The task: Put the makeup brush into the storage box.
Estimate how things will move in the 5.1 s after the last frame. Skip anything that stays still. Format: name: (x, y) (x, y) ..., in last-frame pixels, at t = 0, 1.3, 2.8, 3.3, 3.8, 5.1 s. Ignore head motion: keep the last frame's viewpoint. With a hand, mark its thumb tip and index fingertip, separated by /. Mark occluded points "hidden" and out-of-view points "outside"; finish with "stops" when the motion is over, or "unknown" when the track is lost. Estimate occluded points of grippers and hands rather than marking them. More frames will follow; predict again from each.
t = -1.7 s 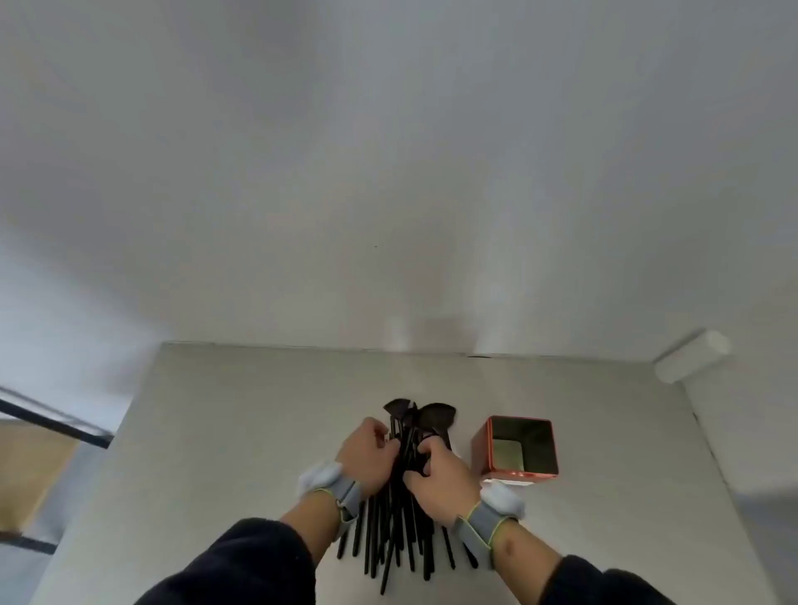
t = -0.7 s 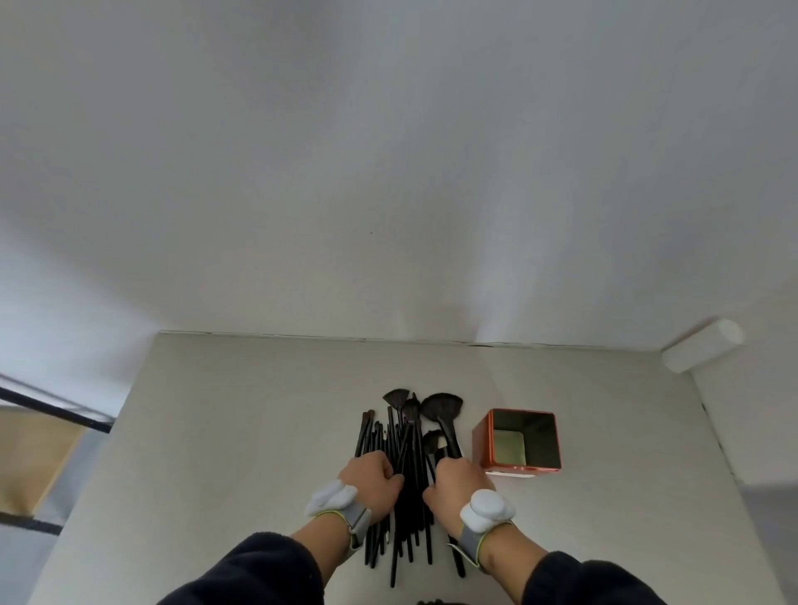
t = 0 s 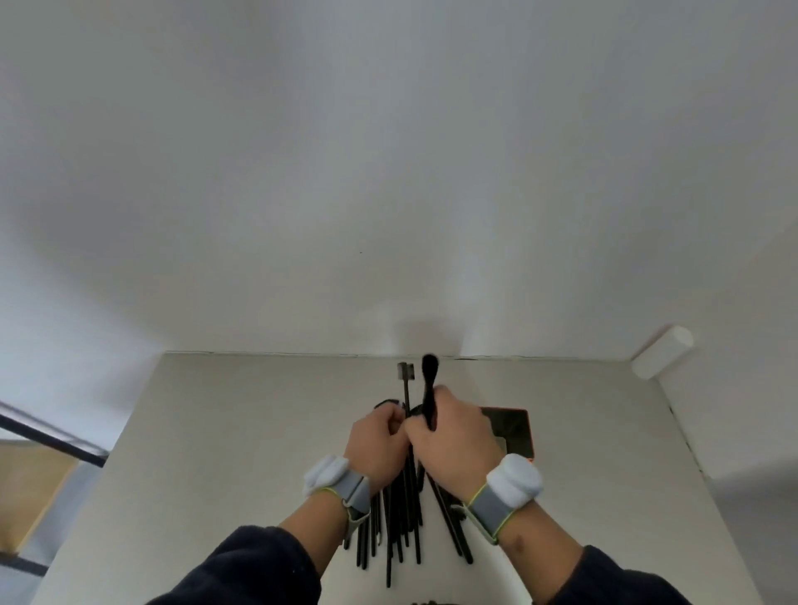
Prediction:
black eyebrow comb brush: (408, 412) (476, 420) hidden hidden hidden hidden
black blush brush: (429, 409) (490, 427) (488, 424) (488, 424) (488, 424) hidden
slim black makeup brush: hidden hidden (359, 489) (363, 495) (366, 489) (459, 374)
foundation brush with two-tone bristles: hidden hidden (432, 484) (436, 490) (430, 491) (507, 367)
left hand: (413, 421)/(409, 430) (477, 420)/(469, 418) (370, 473)/(359, 467) (371, 484)/(360, 484) (375, 494)/(360, 503) (463, 376)/(472, 379)
right hand: (413, 414)/(422, 414) (486, 406)/(488, 411) (422, 472)/(424, 458) (446, 492)/(445, 486) (429, 491)/(434, 488) (496, 372)/(497, 381)

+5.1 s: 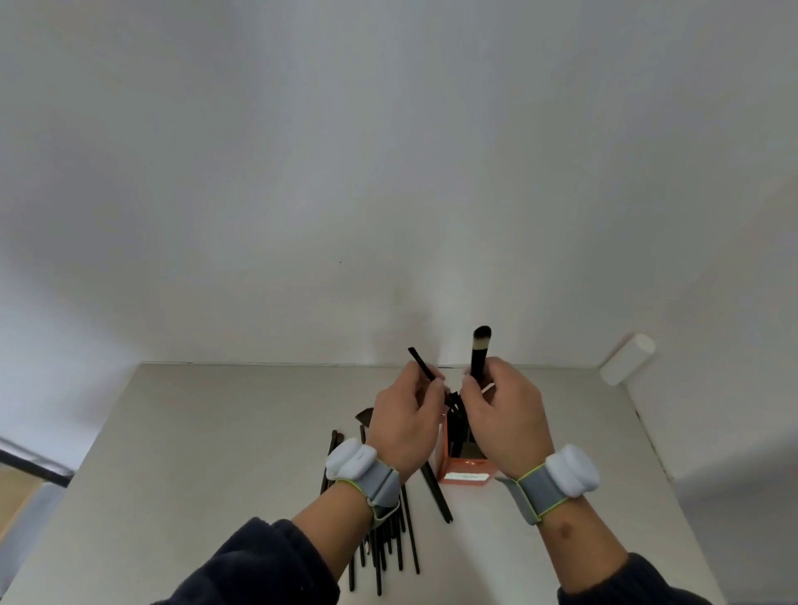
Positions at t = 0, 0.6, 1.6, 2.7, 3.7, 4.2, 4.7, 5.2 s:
slim black makeup brush: (433, 378) (444, 406) (447, 425) hidden hidden hidden hidden hidden
foundation brush with two-tone bristles: (478, 371) (469, 411) (463, 422) hidden hidden hidden hidden hidden
black angled eyeshadow brush: (325, 480) (325, 480) (325, 480) (321, 489) (322, 484) (395, 424) (443, 391) (446, 411)
thin black liner brush: hidden hidden hidden (404, 505) (402, 494) (416, 410) (482, 380) (464, 405)
left hand: (436, 380)/(444, 382) (449, 394)/(453, 409) (442, 417)/(441, 414) (326, 468)/(325, 467) (327, 485)/(320, 480) (406, 426)/(396, 412) (445, 385)/(450, 396) (446, 406)/(447, 396)
right hand: (467, 375)/(468, 384) (458, 402)/(468, 406) (455, 411)/(457, 407) (403, 479)/(401, 481) (402, 490)/(405, 484) (405, 392)/(415, 410) (475, 374)/(474, 374) (459, 392)/(462, 397)

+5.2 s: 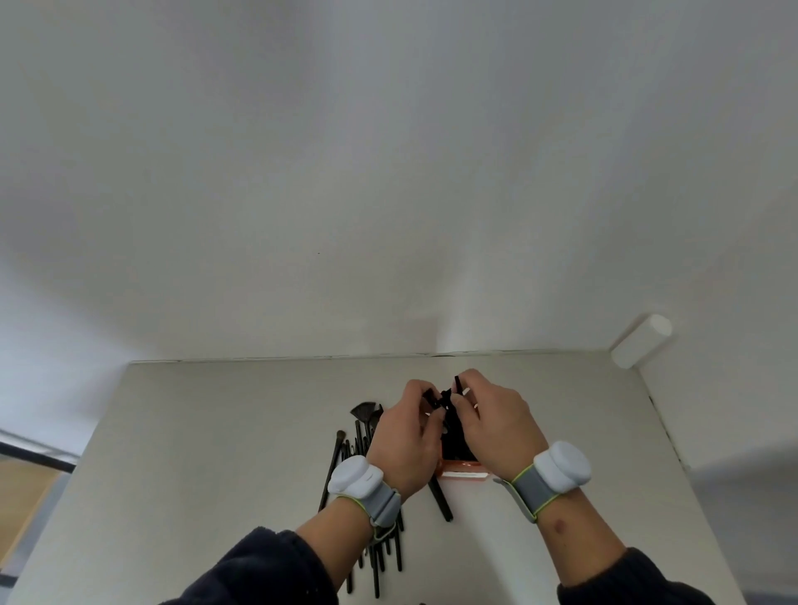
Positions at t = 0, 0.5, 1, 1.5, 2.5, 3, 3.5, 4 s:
small brown-tipped eyeshadow brush: (329, 478) (329, 478) hidden hidden (326, 493) (326, 507) (339, 508) (395, 436)
black spoolie brush: hidden hidden hidden hidden (397, 485) (409, 488) (401, 483) (406, 401)
left hand: (440, 407)/(440, 398) (448, 422)/(444, 424) (417, 413)/(420, 419) (346, 447)/(348, 448) (330, 491)/(325, 471) (331, 506)/(324, 490) (348, 499)/(342, 490) (400, 419)/(397, 423)
right hand: (454, 391)/(458, 396) (459, 410)/(456, 415) (428, 401)/(428, 410) (379, 460)/(383, 462) (404, 490)/(405, 484) (415, 510)/(414, 518) (400, 507)/(410, 504) (395, 412)/(408, 443)

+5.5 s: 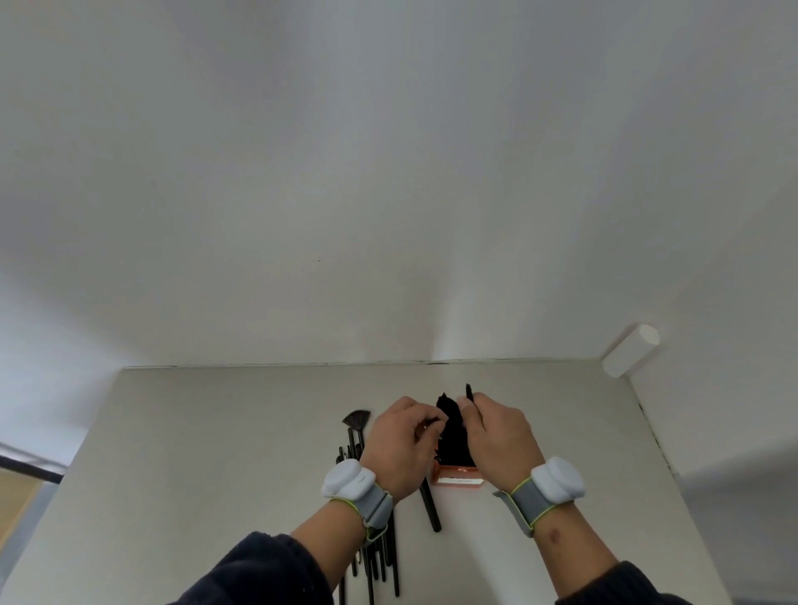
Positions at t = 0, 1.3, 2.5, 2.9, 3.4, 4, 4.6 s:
small black shader brush: hidden hidden (315, 518) (322, 514) (329, 488) (398, 454) (436, 417)
slim black detail brush: hidden hidden (397, 523) (394, 500) (394, 492) (439, 468) (483, 426)
left hand: (439, 418)/(447, 415) (335, 501)/(327, 507) (329, 505)/(315, 506) (334, 501)/(321, 498) (339, 469)/(340, 486) (399, 433)/(410, 437) (437, 412)/(431, 396)
right hand: (463, 399)/(465, 422) (372, 486)/(372, 466) (389, 507)/(396, 507) (386, 496)/(391, 500) (376, 451)/(379, 476) (438, 423)/(429, 435) (490, 395)/(475, 398)

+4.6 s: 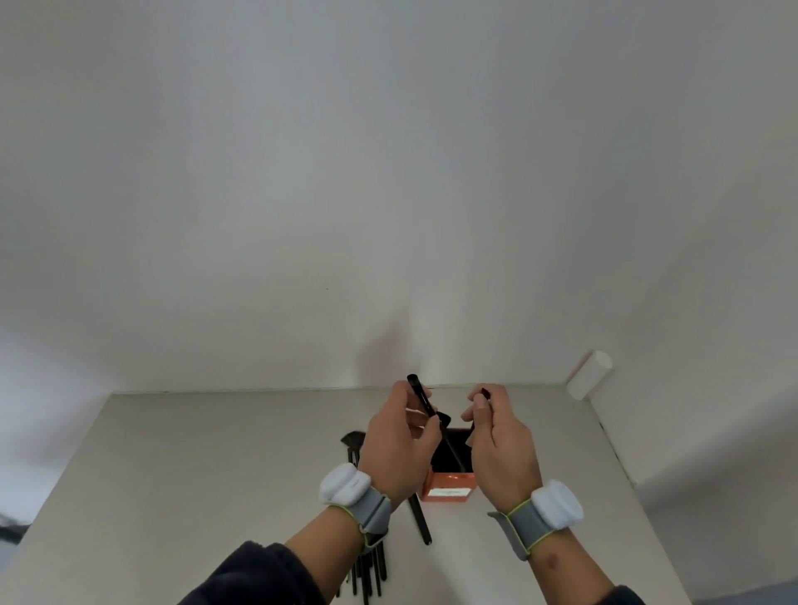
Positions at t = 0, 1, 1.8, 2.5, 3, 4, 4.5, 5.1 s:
small black shader brush: (435, 418) (435, 450) hidden hidden hidden hidden hidden hidden
slim black detail brush: (475, 424) (451, 444) hidden hidden hidden hidden hidden hidden
thin black pointed brush: hidden hidden (338, 528) (338, 528) (313, 514) (366, 471) (425, 423) (423, 432)
round black powder brush: (372, 507) (372, 507) (372, 507) (372, 506) (370, 503) (381, 443) (485, 405) (452, 434)
left hand: (436, 415)/(431, 399) (439, 458)/(440, 445) (329, 476)/(327, 483) (338, 518)/(330, 521) (324, 505)/(318, 499) (377, 473)/(373, 472) (428, 428)/(428, 420) (426, 426)/(434, 437)
right hand: (480, 398)/(468, 402) (447, 439)/(442, 426) (357, 481)/(358, 478) (372, 508)/(379, 507) (361, 510)/(378, 506) (369, 443)/(376, 460) (472, 399)/(468, 392) (445, 423)/(442, 430)

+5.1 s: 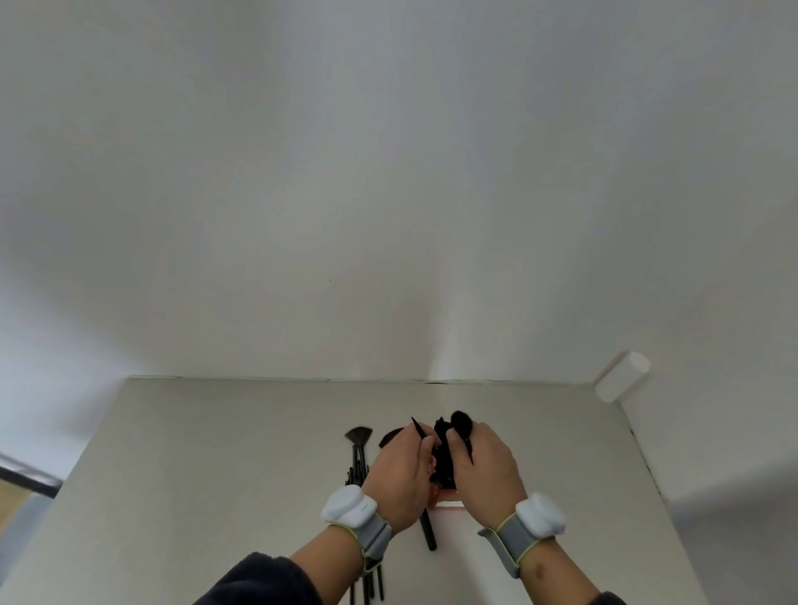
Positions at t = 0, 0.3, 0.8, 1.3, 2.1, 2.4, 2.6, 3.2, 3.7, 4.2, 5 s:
thin black pointed brush: (426, 440) (431, 439) (439, 453) hidden hidden hidden hidden hidden hidden hidden hidden
thin black makeup brush: hidden hidden hidden hidden hidden hidden hidden (359, 524) (361, 519) (352, 504) (371, 485)
thin black lip brush: hidden hidden hidden hidden hidden hidden hidden (376, 523) (380, 525) (380, 515) (387, 486)
left hand: (430, 434)/(439, 445) (435, 435)/(436, 438) (442, 447)/(447, 440) (443, 460)/(450, 459) (367, 478)/(370, 483) (355, 493)/(357, 485) (347, 500)/(343, 487) (354, 507)/(348, 521) (366, 508)/(358, 510) (355, 501)/(343, 503) (377, 472)/(377, 480)
right hand: (452, 430)/(448, 438) (457, 425)/(453, 437) (462, 448)/(451, 441) (460, 448)/(448, 444) (378, 503)/(374, 502) (379, 514)/(380, 507) (376, 515)/(381, 507) (373, 510)/(383, 511) (377, 506)/(384, 511) (375, 492)/(383, 500) (378, 460)/(378, 468)

